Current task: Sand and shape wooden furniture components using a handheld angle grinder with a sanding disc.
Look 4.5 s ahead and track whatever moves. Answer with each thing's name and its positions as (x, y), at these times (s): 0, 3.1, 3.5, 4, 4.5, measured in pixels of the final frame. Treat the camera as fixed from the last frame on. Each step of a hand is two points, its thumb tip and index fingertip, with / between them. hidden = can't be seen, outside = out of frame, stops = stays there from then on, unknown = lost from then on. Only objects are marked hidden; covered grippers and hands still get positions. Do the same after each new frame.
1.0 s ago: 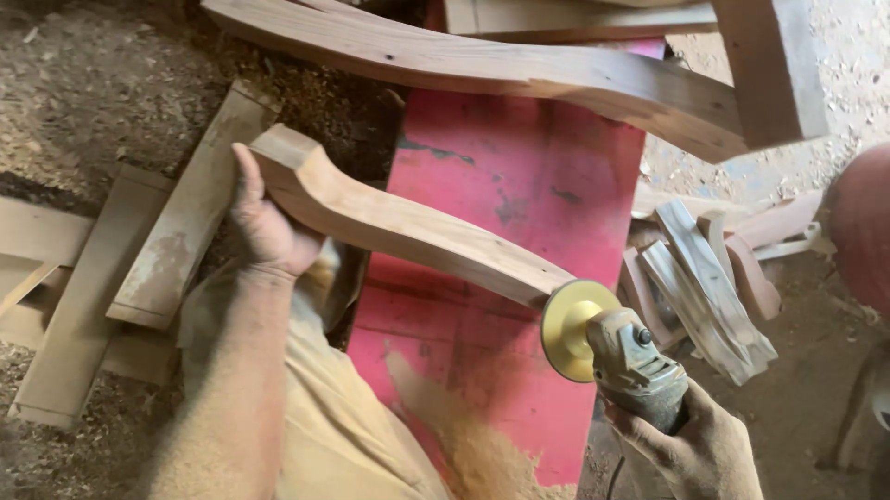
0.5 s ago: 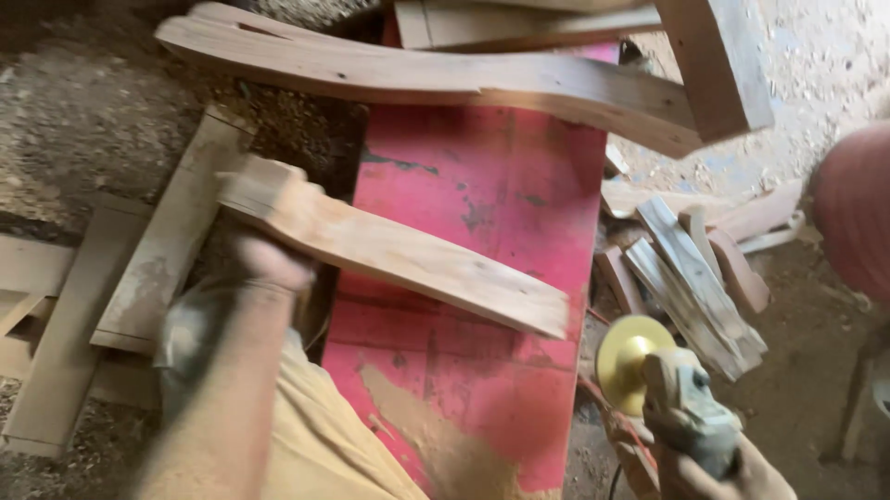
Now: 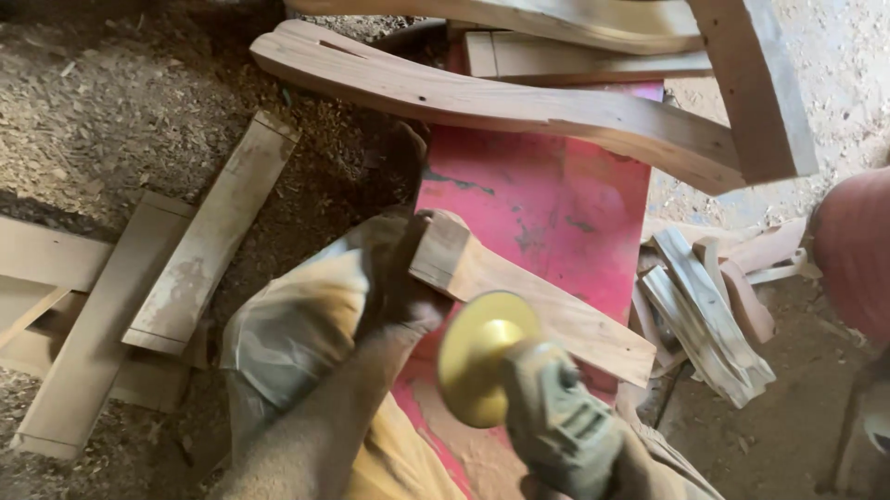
angle grinder with yellow sanding disc: (535, 394) outside (652, 449) (651, 390) (649, 384)
short curved wooden furniture leg: (535, 306) (495, 277) (489, 304) stops
left hand: (369, 219)/(403, 206) (525, 307)/(576, 281) (529, 347)/(571, 291) stops
right hand: outside/(576, 433) outside outside/(675, 470) (634, 430)/(675, 424) (638, 430)/(677, 410)

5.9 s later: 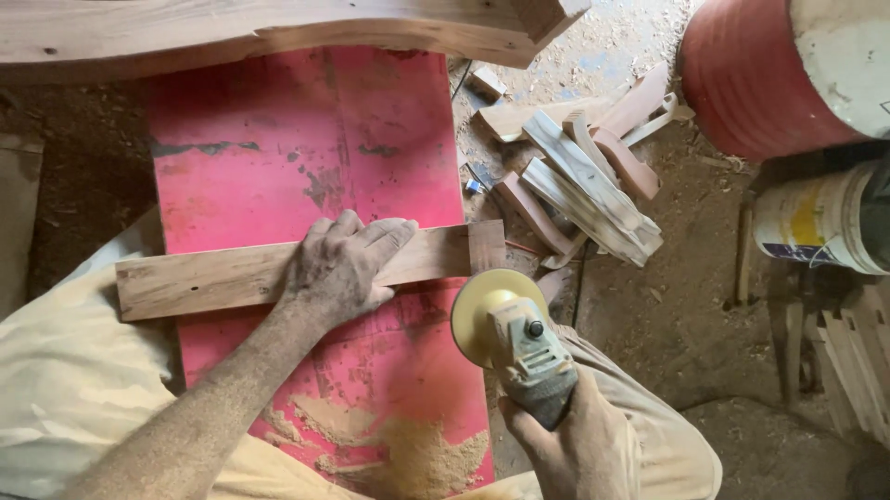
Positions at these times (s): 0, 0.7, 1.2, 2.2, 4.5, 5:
angle grinder with yellow sanding disc: (519, 344) (513, 343) (510, 336) (601, 392) hidden hidden
short curved wooden furniture leg: (311, 268) (309, 267) (307, 266) (315, 272) (229, 296) (98, 278)
left hand: (387, 296)/(410, 225) (385, 296)/(408, 223) (383, 293)/(407, 223) (399, 297)/(418, 238) (32, 195)/(88, 132) (89, 335)/(79, 233)
right hand: (503, 401)/(551, 363) (501, 400)/(542, 361) (498, 392)/(544, 362) (586, 445)/(597, 423) unknown

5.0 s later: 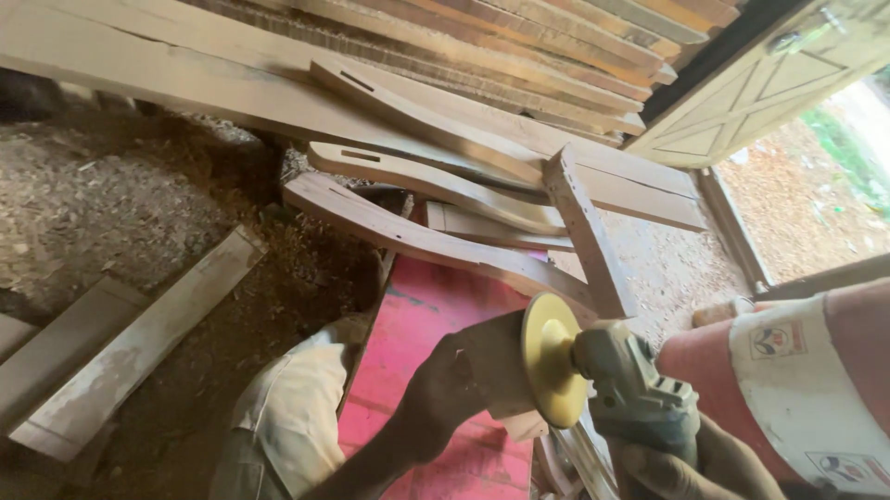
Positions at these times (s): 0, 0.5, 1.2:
angle grinder with yellow sanding disc: hidden (597, 423) (559, 416)
short curved wooden furniture leg: (498, 368) (484, 364) (449, 327)
left hand: (488, 391)/(489, 346) (472, 388)/(471, 345) (413, 327)/(410, 286)

